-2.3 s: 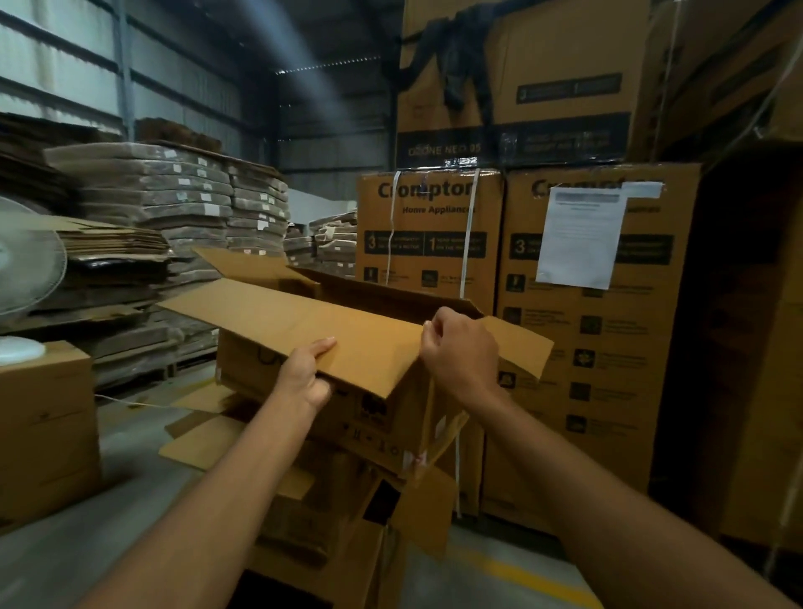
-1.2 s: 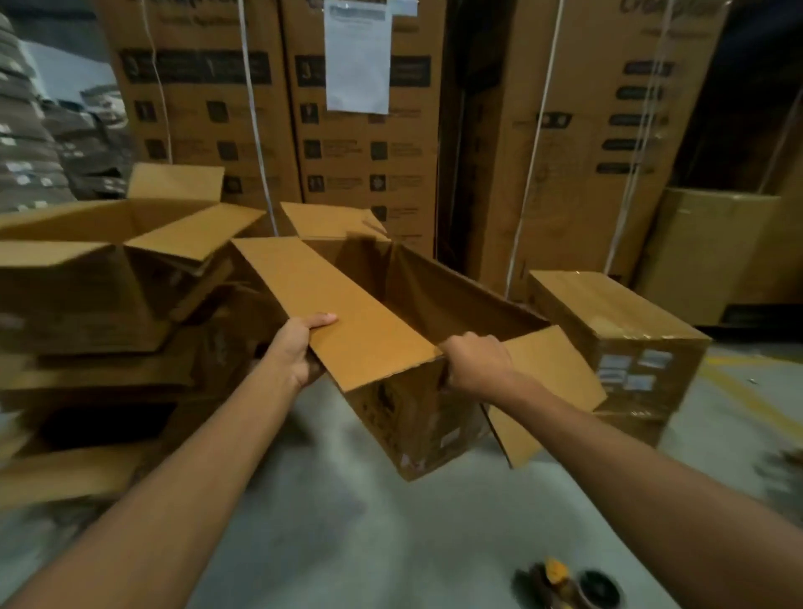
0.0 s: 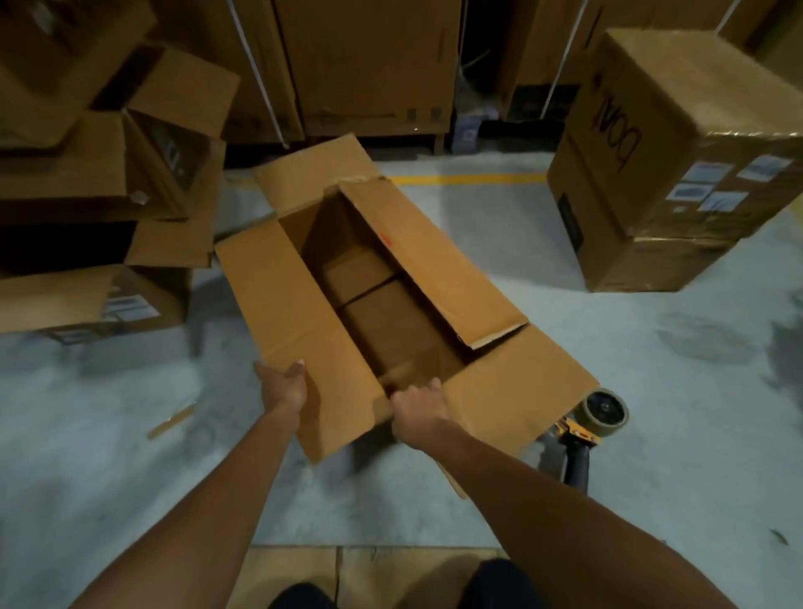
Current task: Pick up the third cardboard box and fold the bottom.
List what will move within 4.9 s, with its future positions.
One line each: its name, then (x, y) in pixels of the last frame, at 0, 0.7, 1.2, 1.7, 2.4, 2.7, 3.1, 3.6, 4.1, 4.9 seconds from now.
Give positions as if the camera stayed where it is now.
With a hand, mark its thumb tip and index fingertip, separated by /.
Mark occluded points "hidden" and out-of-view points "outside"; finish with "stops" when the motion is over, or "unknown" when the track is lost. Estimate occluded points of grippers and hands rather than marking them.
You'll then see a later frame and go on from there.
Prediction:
brown boAt cardboard box: (383, 314) (411, 338) (406, 326) (402, 306) (406, 306) (395, 296) (386, 304) (386, 308) (401, 347) (381, 290)
left hand: (303, 360)/(265, 363) (418, 412)/(412, 392) (419, 439)/(425, 371) (431, 451)/(436, 378) (427, 384)/(400, 368) (400, 357)/(387, 344) (404, 332)/(380, 307) (349, 326)/(348, 296) (366, 340)/(338, 314) (269, 201)/(284, 201)
right hand: (400, 420)/(401, 418) (461, 437)/(453, 415) (467, 405)/(454, 380) (485, 334)/(482, 305) (515, 264)/(523, 284) (488, 286)/(501, 255) (428, 335)/(425, 310) (377, 339)/(377, 332) (387, 342)/(383, 329) (377, 237)/(386, 202)

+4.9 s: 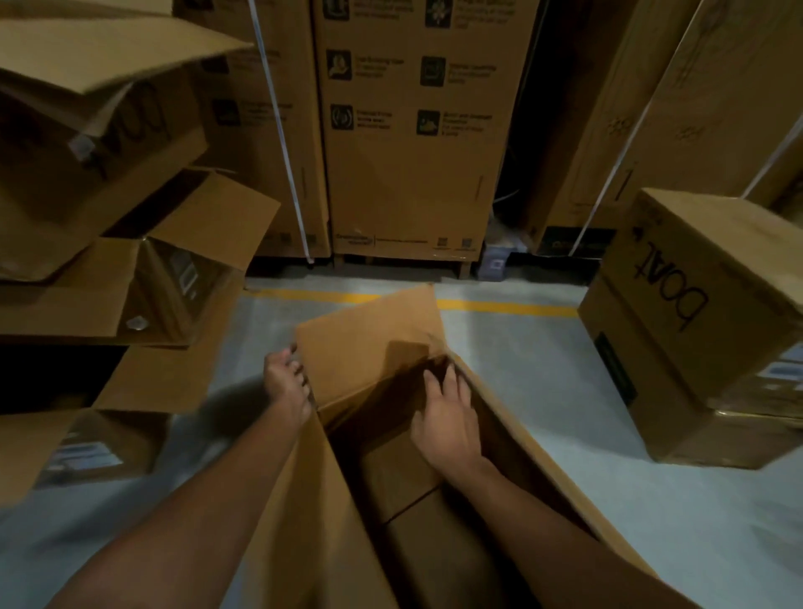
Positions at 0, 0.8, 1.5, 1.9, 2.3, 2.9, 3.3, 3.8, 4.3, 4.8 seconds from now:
brown boAt cardboard box: (420, 483) (462, 510) (480, 577) outside outside (536, 571) (533, 568) (518, 596) (520, 597) (493, 561)
left hand: (289, 351)/(308, 352) (402, 442)/(401, 416) (360, 576)/(314, 539) outside outside outside/(527, 578) outside/(525, 562) outside/(517, 586) outside outside
right hand: (420, 407)/(432, 363) (480, 438)/(458, 406) outside/(381, 575) outside outside outside (695, 537)/(682, 510) outside/(676, 604) outside outside

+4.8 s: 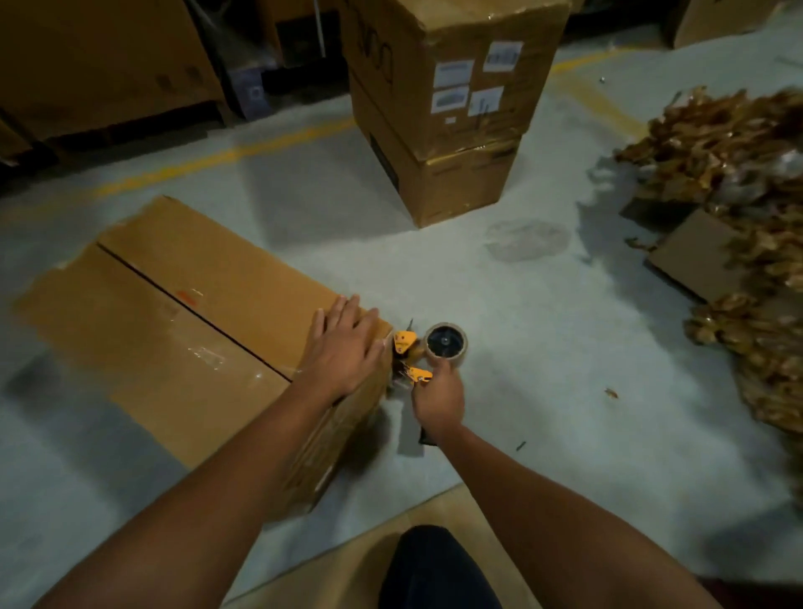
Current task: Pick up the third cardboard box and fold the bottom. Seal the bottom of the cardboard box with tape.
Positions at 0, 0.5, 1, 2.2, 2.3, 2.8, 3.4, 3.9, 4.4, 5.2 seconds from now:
brown boAt cardboard box: (220, 345) (210, 346) (222, 348) (265, 333) (267, 331) (311, 367) (316, 378) stops
yellow and black tape dispenser with brown tape: (427, 364) (426, 360) (455, 317) (181, 277) (186, 275) (207, 304) (122, 361) (5, 424) outside (48, 351)
left hand: (382, 336)/(373, 306) (384, 336)/(373, 314) (327, 325)/(327, 311) (82, 305)/(68, 274) (88, 301)/(48, 266) (125, 403)/(59, 395) outside/(32, 431) outside outside outside
right hand: (423, 384)/(432, 364) (405, 394)/(410, 396) (424, 355)/(430, 359) (165, 326)/(180, 321) (169, 324)/(187, 316) (208, 354)/(246, 354) (196, 442)/(200, 416) (152, 487)/(144, 467) (133, 464)/(130, 442) (111, 394)/(122, 384)

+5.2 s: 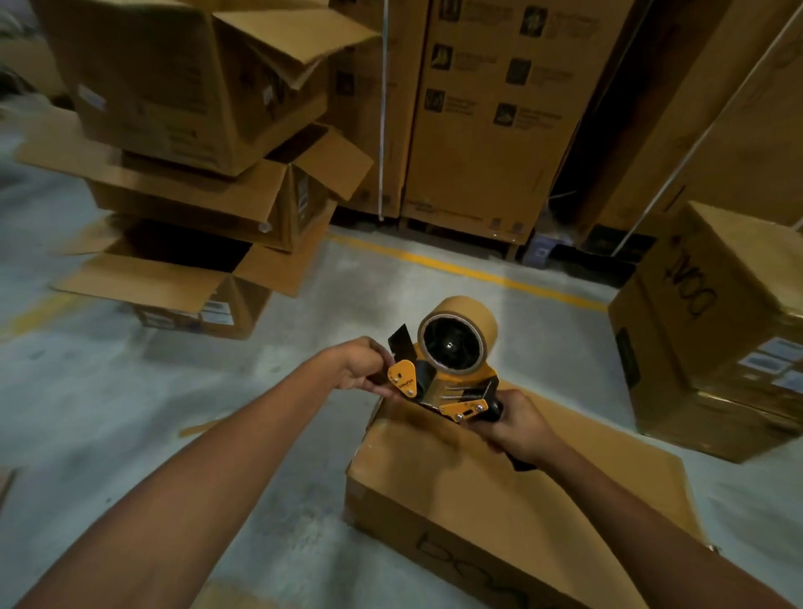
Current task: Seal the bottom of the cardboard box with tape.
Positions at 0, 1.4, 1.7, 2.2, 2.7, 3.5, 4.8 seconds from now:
brown boAt cardboard box: (514, 496) (519, 489) (520, 496) (515, 493) (517, 493) (511, 494) (472, 488)
yellow and black tape dispenser with brown tape: (449, 373) (410, 384) (410, 384) (407, 382) (445, 404) (466, 418) (485, 435)
left hand: (378, 372)/(390, 364) (383, 399)/(388, 399) (379, 410)/(379, 408) (393, 422)/(390, 405) (395, 416)/(387, 383) (411, 434)/(413, 398) (416, 430)/(418, 397)
right hand: (467, 425)/(473, 423) (426, 414)/(429, 411) (424, 417)/(431, 413) (420, 417)/(428, 420) (467, 444)/(482, 447) (494, 454)/(505, 458) (519, 473)/(530, 476)

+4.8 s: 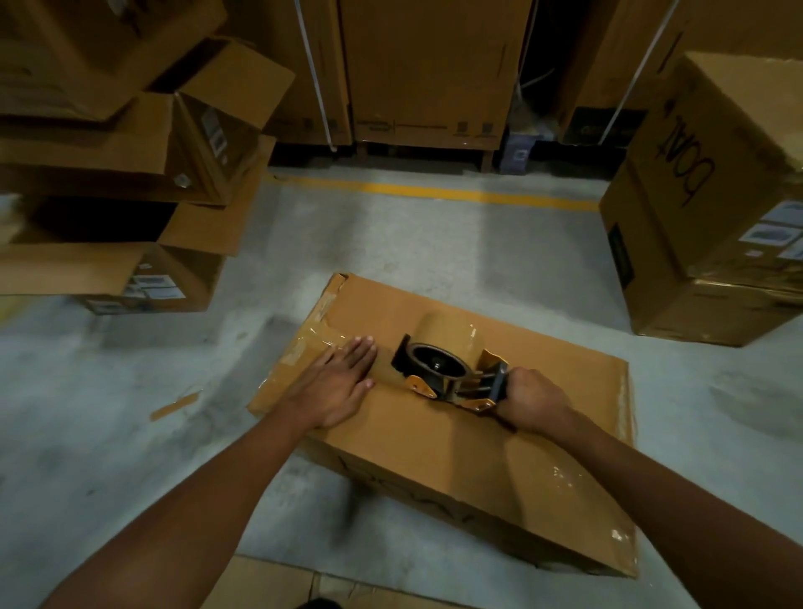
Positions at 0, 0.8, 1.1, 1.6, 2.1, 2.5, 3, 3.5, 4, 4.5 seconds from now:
brown boAt cardboard box: (452, 421) (444, 416) (448, 411) (441, 410) (440, 412) (441, 407) (449, 415) (455, 414) (468, 416) (462, 413)
yellow and black tape dispenser with brown tape: (448, 369) (493, 385) (528, 396) (530, 399) (579, 411) (604, 418) (627, 420) (669, 444) (667, 434) (669, 443)
left hand: (370, 378)/(373, 341) (430, 404)/(430, 362) (460, 417)/(451, 371) (500, 436)/(492, 393) (557, 465)/(536, 416) (571, 472)/(554, 414) (671, 516)/(608, 441) (653, 517)/(627, 437) (661, 521)/(628, 435) (652, 519)/(625, 438)
right hand: (488, 403)/(499, 404) (537, 419)/(553, 419) (571, 434)/(591, 435) (591, 435)/(603, 432) (665, 455)/(674, 451) (701, 465)/(710, 458) (729, 485)/(738, 476) (766, 522)/(778, 524) (758, 510)/(763, 514) (775, 518)/(785, 515)

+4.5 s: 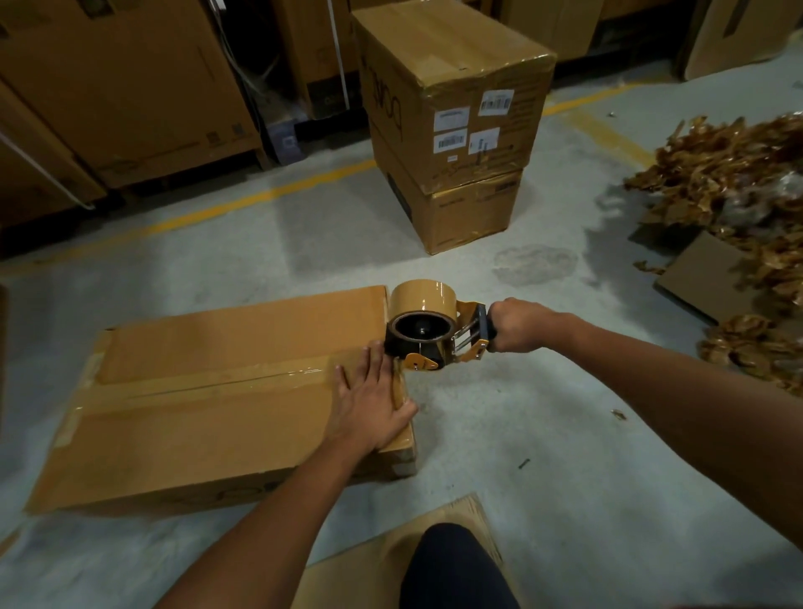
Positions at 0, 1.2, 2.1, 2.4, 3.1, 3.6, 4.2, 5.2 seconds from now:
brown boAt cardboard box: (232, 399) (232, 400) (247, 393) (271, 385) (236, 393) (237, 401) (237, 407) (219, 431)
yellow and black tape dispenser with brown tape: (433, 330) (441, 345) (457, 339) (468, 359) (477, 377) stops
left hand: (417, 395)/(388, 346) (415, 398)/(416, 352) (413, 373)/(400, 375) (417, 361)/(400, 379) (403, 353)/(387, 317) (254, 404)/(246, 369) (127, 417)/(106, 391) (82, 477)/(46, 460)
right hand: (488, 347)/(494, 341) (500, 342)/(501, 335) (471, 382)/(478, 379) (458, 396)/(460, 394) (422, 341)/(429, 339) (297, 383)/(335, 352) (151, 414)/(191, 380) (131, 487)/(180, 434)

